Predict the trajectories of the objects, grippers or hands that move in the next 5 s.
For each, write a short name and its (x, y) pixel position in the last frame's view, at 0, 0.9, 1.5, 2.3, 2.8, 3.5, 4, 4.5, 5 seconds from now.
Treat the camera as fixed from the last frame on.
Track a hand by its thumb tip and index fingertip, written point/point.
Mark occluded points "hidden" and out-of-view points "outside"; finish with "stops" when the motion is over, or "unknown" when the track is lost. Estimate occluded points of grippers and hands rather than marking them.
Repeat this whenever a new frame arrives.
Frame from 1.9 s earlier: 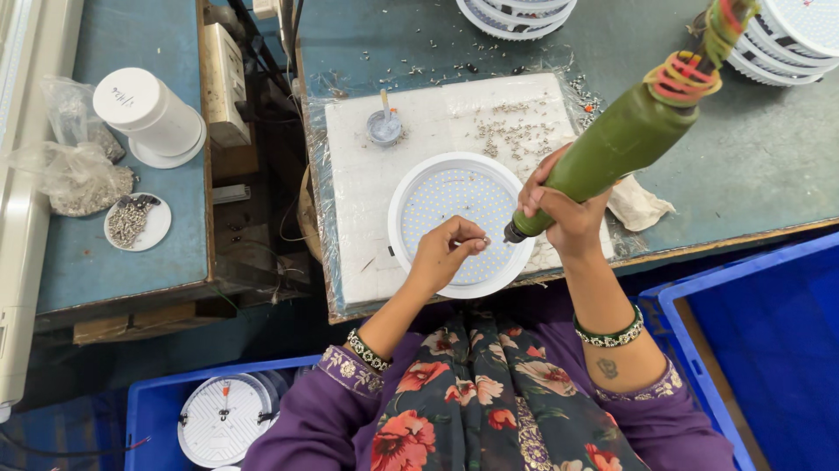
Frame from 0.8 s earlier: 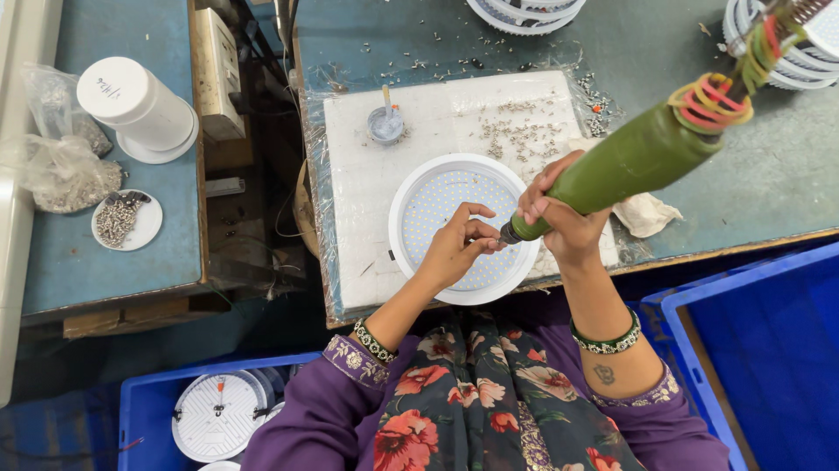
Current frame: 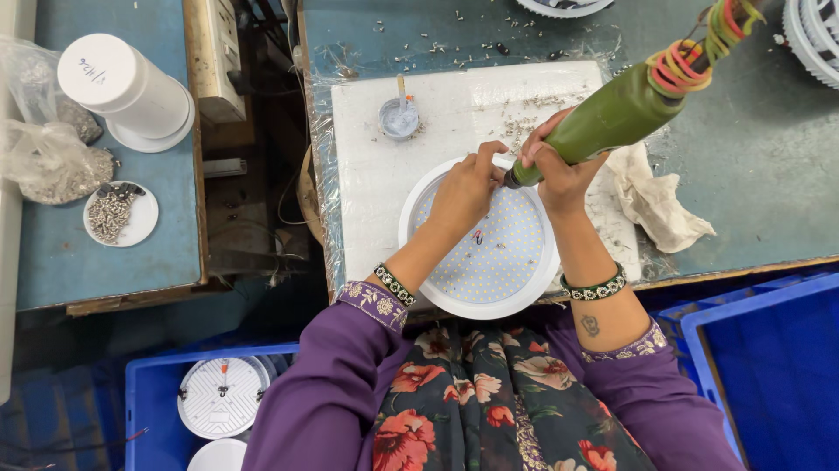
green electric screwdriver: (603, 123) (589, 113) (590, 114) (583, 110) (591, 111) (592, 117) (593, 102) (595, 105) (639, 157)
left hand: (495, 185)/(500, 150) (489, 186)/(499, 153) (487, 187)/(498, 155) (492, 186)/(500, 157) (490, 187)/(500, 156) (490, 189)/(499, 156) (491, 189)/(500, 156) (474, 184)/(493, 171) (476, 173)/(480, 167)
right hand: (538, 144)/(548, 134) (531, 142)/(539, 130) (532, 144)/(539, 131) (527, 143)/(534, 132) (531, 145)/(540, 132) (533, 148)/(542, 135) (536, 146)/(543, 129) (532, 137)/(542, 125) (561, 198)/(572, 178)

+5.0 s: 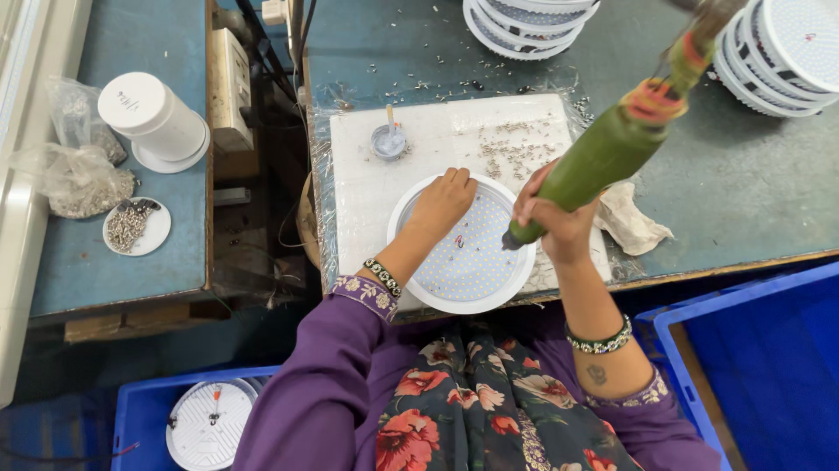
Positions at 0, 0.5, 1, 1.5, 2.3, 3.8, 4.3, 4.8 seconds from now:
green electric screwdriver: (593, 165) (611, 181) (619, 186) (620, 185) (623, 192) (558, 231) (555, 244) (542, 242)
round white LED light panel: (463, 243) (463, 243) (463, 240) (469, 216) (462, 220) stops
left hand: (461, 196)/(464, 190) (460, 194)/(463, 193) (469, 176)/(454, 150) (434, 159)/(419, 164) (452, 180)/(453, 179) (470, 267)/(471, 237) (468, 272)/(477, 247) (463, 265)/(473, 244)
right hand: (530, 204)/(539, 186) (543, 220)/(551, 202) (556, 223)/(563, 205) (555, 221)/(564, 204) (557, 228)/(563, 212) (497, 246)/(508, 231) (497, 255)/(507, 244) (489, 262)/(495, 247)

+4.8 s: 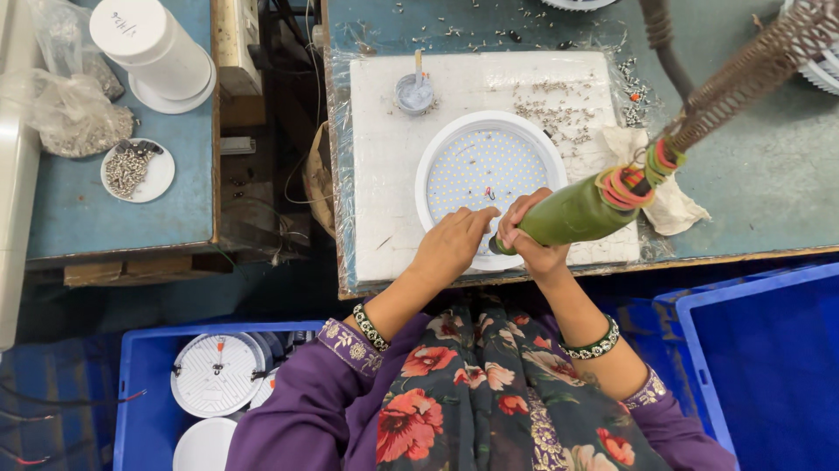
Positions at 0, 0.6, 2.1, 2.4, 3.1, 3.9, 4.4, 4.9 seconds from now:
green electric screwdriver: (573, 215) (661, 145) (653, 158) (552, 138) (507, 125) (490, 124) (497, 131) (548, 121)
round white LED light panel: (490, 190) (491, 190) (491, 190) (491, 190) (498, 191) (502, 199) stops
left hand: (482, 233)/(494, 212) (465, 183)/(465, 170) (496, 233)/(490, 205) (450, 202)/(445, 169) (432, 191)/(438, 158) (435, 170)/(423, 188) (433, 175)/(425, 194) (442, 175)/(428, 188)
right hand: (512, 232)/(521, 217) (578, 185)/(589, 169) (560, 195)/(571, 176) (481, 165)/(495, 150) (459, 152)/(464, 141) (443, 159)/(449, 151) (448, 169)/(454, 155) (475, 167)/(485, 147)

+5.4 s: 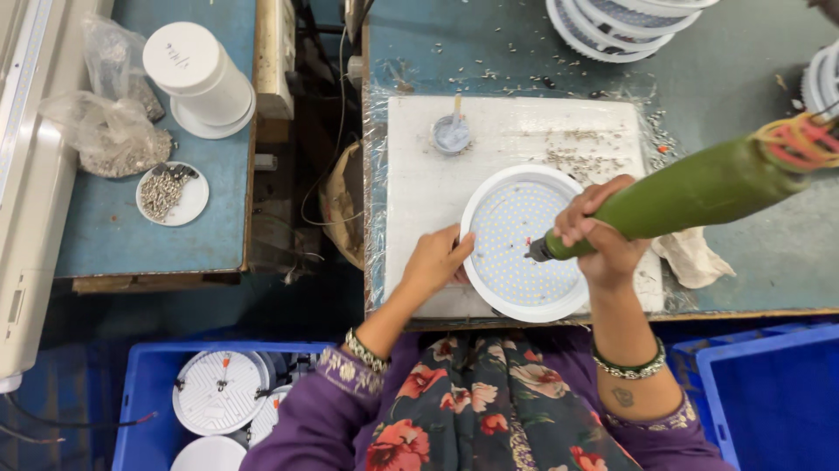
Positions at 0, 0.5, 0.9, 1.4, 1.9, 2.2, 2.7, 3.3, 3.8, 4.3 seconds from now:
green electric screwdriver: (682, 196) (665, 256) (681, 249) (693, 229) (698, 265) (692, 242) (691, 254) (660, 260) (631, 275) (618, 278)
round white LED light panel: (532, 243) (520, 235) (506, 222) (496, 224) (500, 228) (500, 228) (500, 228) (500, 228) (504, 231) (508, 234)
left hand: (472, 235)/(469, 248) (461, 256)/(453, 243) (460, 186)/(443, 172) (452, 271)/(436, 284) (513, 277)/(515, 275) (515, 272)/(516, 269) (522, 283)/(514, 254) (519, 279)/(518, 248) (510, 280)/(523, 256) (509, 314)/(516, 259)
right hand: (583, 220)/(595, 205) (582, 278)/(595, 263) (601, 271)/(612, 258) (603, 255)/(614, 241) (611, 280)/(625, 264) (603, 268)/(615, 251) (595, 268)/(609, 254) (573, 266)/(589, 253) (556, 270)/(572, 262) (549, 272)/(564, 264)

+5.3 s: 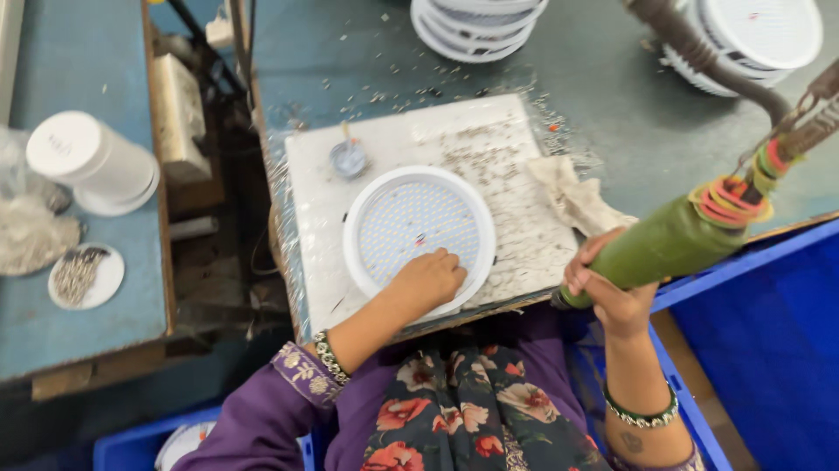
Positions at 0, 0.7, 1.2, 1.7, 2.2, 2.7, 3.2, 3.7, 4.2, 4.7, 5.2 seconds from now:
green electric screwdriver: (655, 247) (643, 278) (625, 251) (597, 232) (604, 234) (564, 239) (536, 239) (533, 239) (542, 259) (540, 226) (536, 214)
left hand: (454, 280)/(452, 278) (490, 171)/(490, 172) (492, 225)/(487, 219) (465, 297)/(464, 290) (471, 297)/(468, 291) (457, 283)/(456, 277) (444, 282)/(451, 277) (451, 321)/(442, 269) (461, 315)/(446, 272) (458, 315)/(441, 270) (376, 239)/(362, 224)
right hand: (580, 273)/(592, 255) (577, 297)/(593, 281) (555, 270)/(566, 252) (517, 263)/(525, 246) (525, 262)/(533, 243) (492, 257)/(504, 241) (478, 255)/(488, 242) (477, 255)/(486, 245) (481, 266)/(492, 254) (480, 251)/(490, 237) (473, 231)/(482, 216)

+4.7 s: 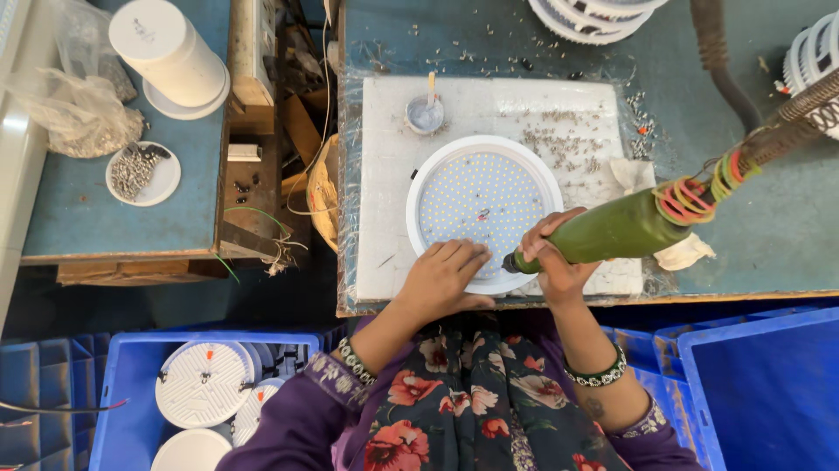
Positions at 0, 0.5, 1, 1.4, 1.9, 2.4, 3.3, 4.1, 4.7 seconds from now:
green electric screwdriver: (610, 232) (609, 219) (611, 223) (623, 230) (619, 198) (709, 87) (654, 231) (651, 237) (646, 271)
left hand: (493, 300)/(487, 252) (425, 206)/(413, 187) (427, 204)/(417, 182) (434, 202)/(427, 178) (433, 204)/(420, 183) (432, 200)/(418, 177) (436, 202)/(423, 179) (441, 202)/(427, 178) (446, 209)/(431, 183)
right hand: (536, 242)/(552, 231) (535, 221)/(550, 208) (540, 221)/(553, 208) (550, 221)/(563, 212) (609, 235)/(569, 174) (813, 80)/(716, 48) (691, 274)/(610, 214) (679, 284)/(614, 213) (684, 314)/(625, 233)

